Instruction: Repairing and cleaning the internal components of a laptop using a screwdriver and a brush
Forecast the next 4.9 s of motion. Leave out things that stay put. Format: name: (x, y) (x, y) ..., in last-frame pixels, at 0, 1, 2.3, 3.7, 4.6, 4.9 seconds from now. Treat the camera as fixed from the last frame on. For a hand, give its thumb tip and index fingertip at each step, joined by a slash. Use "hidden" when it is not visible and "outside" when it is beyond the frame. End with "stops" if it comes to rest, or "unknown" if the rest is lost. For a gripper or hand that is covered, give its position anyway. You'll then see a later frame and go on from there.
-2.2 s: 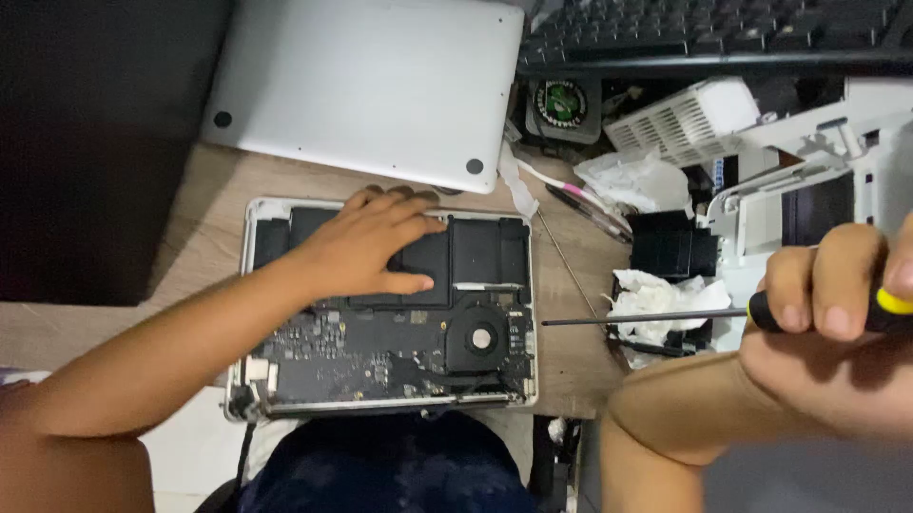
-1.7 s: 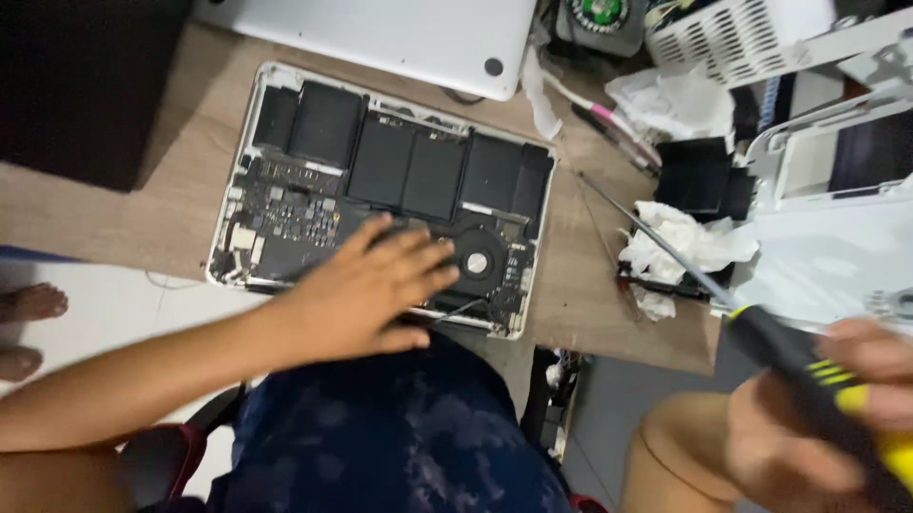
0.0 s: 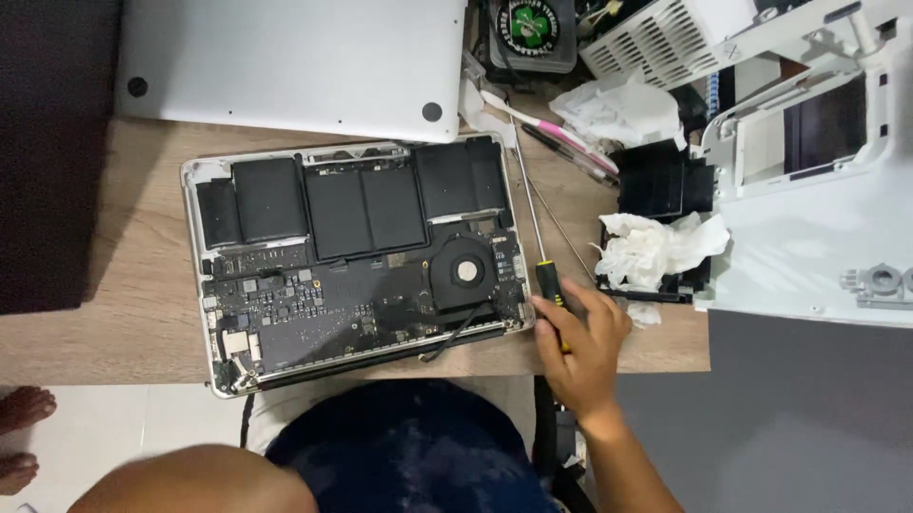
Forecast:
laptop with exposed internals: (362, 265) (364, 267) (366, 267) (355, 285) (373, 292) (373, 292)
pink and white toothbrush: (548, 130) (548, 130) (548, 130) (591, 121) (521, 269) (527, 239)
left hand: (316, 471)/(289, 475) (234, 287)/(216, 250) (243, 285)/(186, 233) (204, 350)/(192, 279) (232, 316)/(176, 235) (235, 311)/(186, 233)
right hand: (540, 319)/(534, 301) (514, 303)/(531, 290) (521, 307)/(517, 285) (588, 139)/(589, 144) (527, 322)/(512, 268) (526, 285)/(517, 239)

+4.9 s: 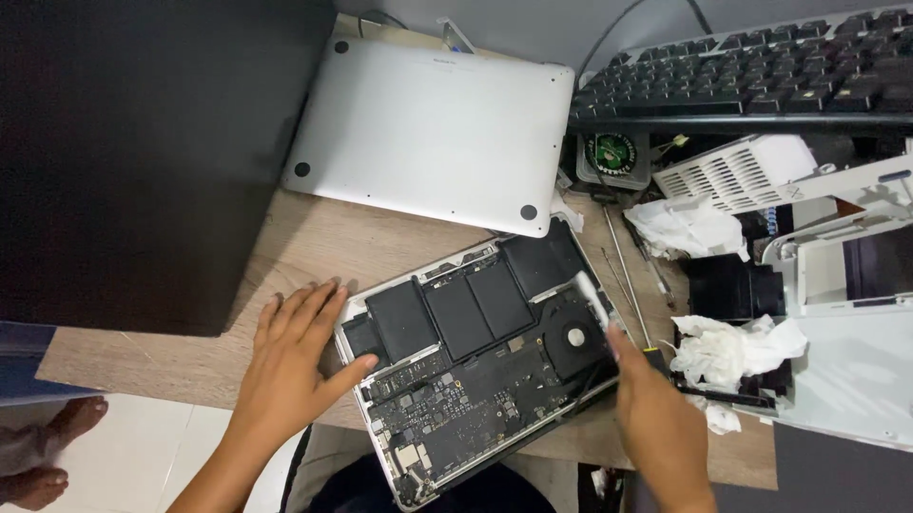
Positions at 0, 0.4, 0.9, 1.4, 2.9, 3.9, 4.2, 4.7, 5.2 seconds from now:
pink and white toothbrush: (611, 328) (581, 301) (593, 256) (537, 299) (457, 309) (395, 348) (421, 361) (472, 346) (485, 273)
left hand: (372, 361)/(345, 290) (372, 360)/(347, 289) (369, 362)/(346, 289) (368, 361)/(344, 289) (369, 358)/(344, 291) (294, 325)/(295, 274) (306, 326)/(303, 275) (344, 334)/(320, 279) (451, 246)/(544, 245)
right hand: (624, 370)/(612, 327) (600, 341)/(580, 293) (611, 298)/(597, 255) (561, 348)/(542, 302) (496, 356)/(461, 309) (446, 384)/(401, 346) (479, 406)/(424, 360) (512, 392)/(478, 341) (511, 306)/(515, 283)

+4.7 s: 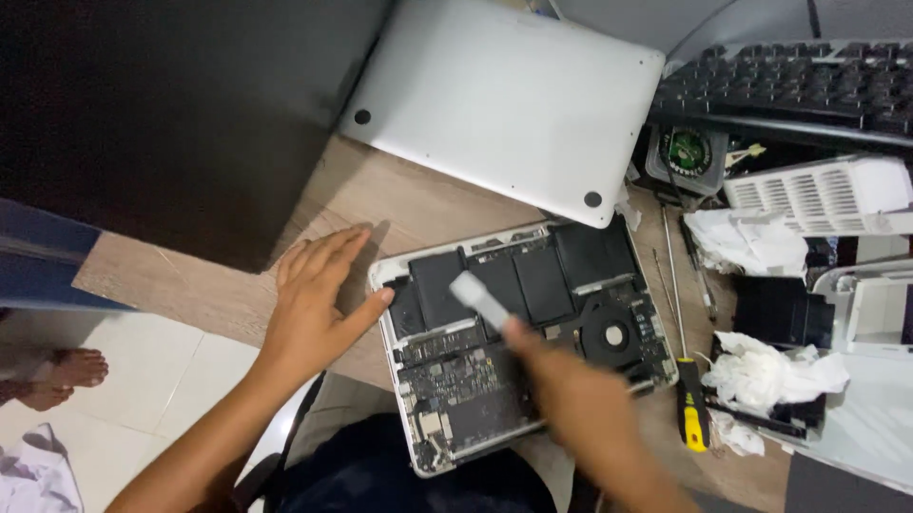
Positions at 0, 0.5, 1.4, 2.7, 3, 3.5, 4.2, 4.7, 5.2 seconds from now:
pink and white toothbrush: (512, 328) (547, 255) (547, 255) (547, 255) (537, 255) (570, 323) (530, 371) (540, 341) (516, 383)
left hand: (388, 294)/(370, 234) (530, 221)/(618, 236) (536, 304)/(603, 357) (535, 276)/(604, 336) (493, 210)/(511, 197) (453, 180)/(451, 212) (468, 194)/(466, 201) (470, 198)/(469, 203) (471, 203)/(470, 208)
right hand: (541, 379)/(513, 323) (560, 294)/(569, 271) (536, 344)/(539, 296) (534, 337)/(548, 300) (594, 291)/(596, 272) (604, 368)/(606, 354) (550, 416)/(537, 377) (551, 384)/(546, 345) (535, 424)/(522, 386)

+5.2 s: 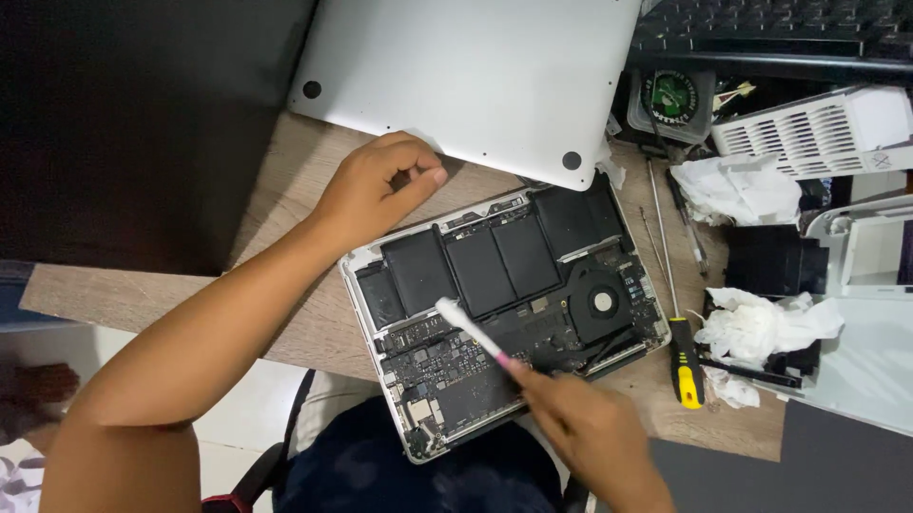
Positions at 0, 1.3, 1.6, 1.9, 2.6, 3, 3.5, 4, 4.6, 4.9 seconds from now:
pink and white toothbrush: (505, 361) (625, 298) (559, 279) (558, 270) (535, 258) (570, 217) (519, 253) (520, 249) (585, 250) (527, 256)
left hand: (440, 175)/(440, 181) (429, 163)/(431, 168) (426, 161)/(428, 169) (433, 172)/(435, 176) stops
right hand: (528, 398)/(511, 362) (632, 333)/(631, 297) (555, 328)/(560, 284) (554, 317)/(555, 275) (562, 291)/(548, 248) (592, 255)/(574, 219) (543, 286)/(527, 253) (536, 286)/(527, 250) (602, 282)/(596, 253) (548, 288)/(533, 256)

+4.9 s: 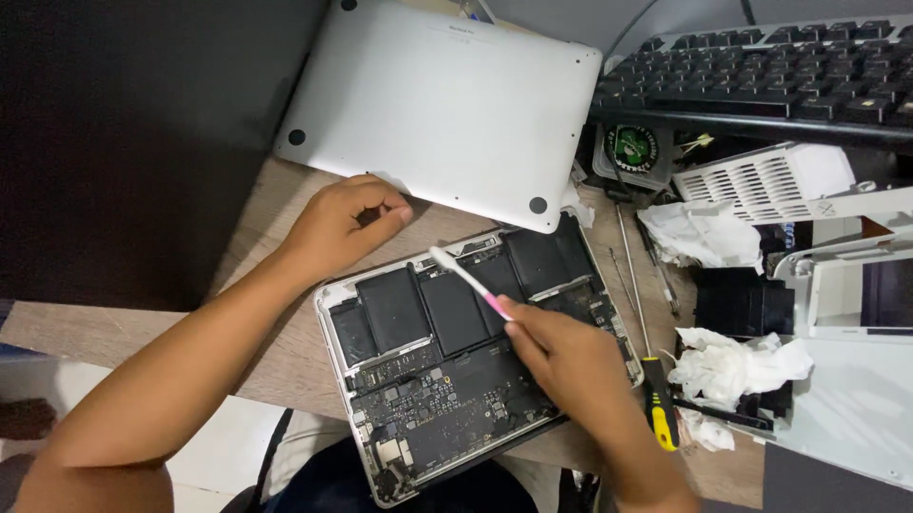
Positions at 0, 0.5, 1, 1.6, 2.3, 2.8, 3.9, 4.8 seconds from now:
left hand: (408, 213)/(408, 216) (407, 215)/(409, 214) (410, 223)/(413, 225) (399, 207)/(398, 204) (375, 178)/(377, 180) (323, 142)/(328, 145) (341, 164)/(324, 114) (344, 165)/(330, 118)

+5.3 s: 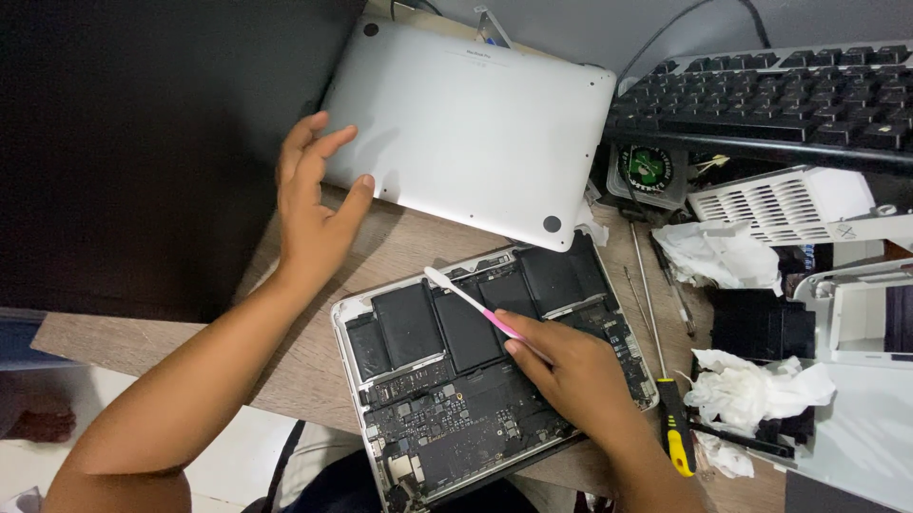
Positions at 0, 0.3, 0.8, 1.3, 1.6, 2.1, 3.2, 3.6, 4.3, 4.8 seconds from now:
laptop with exposed internals: (491, 370) (491, 370) (491, 370) (491, 370) (491, 370) (491, 370) (491, 370) (488, 373) (491, 359) (499, 344)
pink and white toothbrush: (491, 315) (490, 315) (493, 315) (475, 349) (504, 338) (412, 293) (407, 301) (549, 292) (634, 306) (672, 380)
left hand: (363, 181)/(352, 134) (364, 179)/(352, 134) (364, 180)/(351, 134) (363, 179)/(355, 138) (374, 183)/(368, 144) (777, 460)/(788, 436) (425, 434)/(446, 411) (391, 453)/(413, 443) (368, 490)/(371, 416) (376, 361)/(370, 324)
right hand: (511, 348)/(498, 312) (513, 347)/(499, 313) (514, 348)/(501, 314) (501, 378)/(475, 340) (533, 376)/(509, 339) (435, 316)/(424, 289) (425, 324)/(417, 301) (569, 328)/(554, 295) (640, 345)/(640, 303) (675, 413)/(684, 382)

